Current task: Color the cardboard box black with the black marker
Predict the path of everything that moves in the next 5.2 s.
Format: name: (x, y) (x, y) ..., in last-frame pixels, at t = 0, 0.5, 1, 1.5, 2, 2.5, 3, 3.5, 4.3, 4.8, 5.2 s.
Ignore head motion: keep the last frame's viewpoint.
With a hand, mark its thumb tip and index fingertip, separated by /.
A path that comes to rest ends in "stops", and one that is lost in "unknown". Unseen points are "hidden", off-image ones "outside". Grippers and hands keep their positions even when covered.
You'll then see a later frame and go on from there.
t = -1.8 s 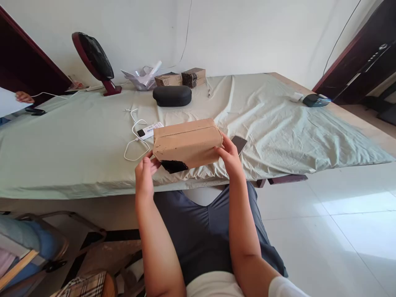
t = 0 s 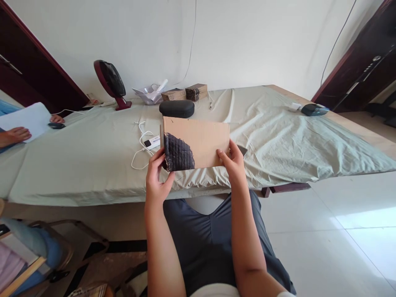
cardboard box with black-colored corner: (195, 144) (195, 141) (191, 145) (198, 145) (195, 155) (184, 148) (187, 144) (186, 136) (187, 152) (184, 155) (183, 156)
left hand: (176, 171)/(167, 155) (170, 166)/(164, 158) (172, 167)/(161, 150) (164, 168)/(168, 155) (169, 166)/(163, 159) (168, 165)/(152, 148) (163, 169)/(163, 163) (179, 164)/(159, 147) (158, 169)/(158, 154) (183, 180)/(155, 148) (177, 175)/(153, 148)
right hand: (220, 149)/(224, 136) (231, 145)/(224, 137) (222, 151)/(225, 135) (222, 152)/(222, 140) (222, 149)/(221, 147) (209, 161)/(208, 148) (215, 149)/(211, 148) (213, 155)/(211, 147) (220, 159)/(212, 155) (206, 168)/(204, 163) (203, 164)/(202, 162)

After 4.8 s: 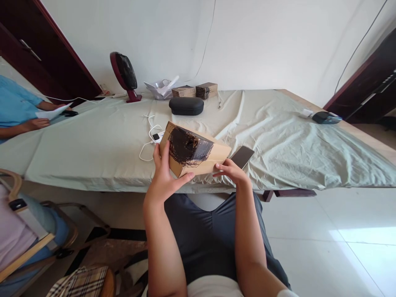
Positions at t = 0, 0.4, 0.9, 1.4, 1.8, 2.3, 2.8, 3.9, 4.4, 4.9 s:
cardboard box with black-colored corner: (194, 150) (193, 151) (174, 148) (175, 143) (172, 144) (174, 154) (173, 153) (182, 155) (185, 156) (186, 154)
black marker: hidden hidden (219, 151) (219, 151) (219, 151) (215, 146) (214, 148) (226, 141) (202, 155) (188, 178)
left hand: (192, 173)/(168, 141) (186, 168)/(166, 140) (183, 152)/(144, 148) (161, 156)/(143, 157) (183, 154)/(139, 146) (175, 161)/(146, 144) (175, 162)/(145, 145) (182, 160)/(153, 143) (187, 164)/(158, 144) (187, 163)/(159, 144)
right hand: (215, 165)/(212, 161) (212, 160)/(209, 160) (191, 175)/(192, 175) (206, 156)/(195, 176) (193, 168)/(195, 175) (218, 148)/(218, 147) (215, 148)/(214, 148) (214, 132)/(211, 132) (191, 147)/(194, 148) (179, 167)/(182, 167)

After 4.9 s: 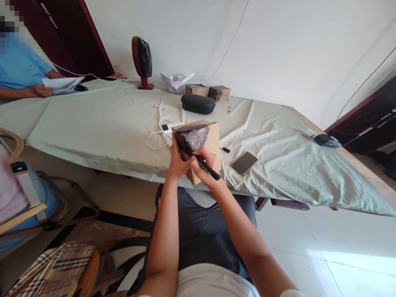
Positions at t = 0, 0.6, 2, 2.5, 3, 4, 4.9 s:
cardboard box with black-colored corner: (197, 148) (201, 145) (204, 148) (200, 146) (197, 138) (197, 135) (195, 135)
black marker: (207, 168) (213, 173) (235, 158) (231, 174) (238, 158) (223, 152) (231, 144)
black marker cap: (226, 150) (226, 150) (226, 150) (226, 150) (226, 150) (220, 147) (235, 135)
left hand: (197, 157)/(172, 135) (203, 156)/(184, 132) (204, 163)/(181, 134) (201, 162)/(178, 137) (197, 159)/(183, 146) (196, 157)/(185, 151) (196, 158)/(185, 153)
right hand: (193, 159)/(196, 159) (201, 162)/(200, 161) (226, 149)/(227, 154) (219, 168)/(219, 165) (240, 164)/(237, 155) (220, 152)/(221, 151) (232, 141)/(229, 144)

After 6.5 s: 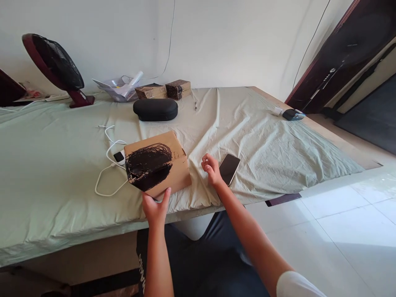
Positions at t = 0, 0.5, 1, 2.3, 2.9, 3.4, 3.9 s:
cardboard box with black-colored corner: (157, 165) (158, 166) (159, 177) hidden hidden hidden hidden
black marker: (206, 163) (195, 167) (202, 167) stops
smartphone: (228, 169) (228, 169) (228, 168) (137, 279) (139, 286) (190, 236) hidden
left hand: (168, 187)/(153, 184) (168, 187)/(154, 183) (169, 189)/(153, 180) (167, 276)/(172, 259) (166, 272)/(171, 257) stops
right hand: (205, 164)/(204, 165) (191, 170)/(193, 163) (217, 169)/(240, 158) (161, 203)/(120, 236) (164, 204)/(128, 226) (202, 177)/(169, 191) unknown

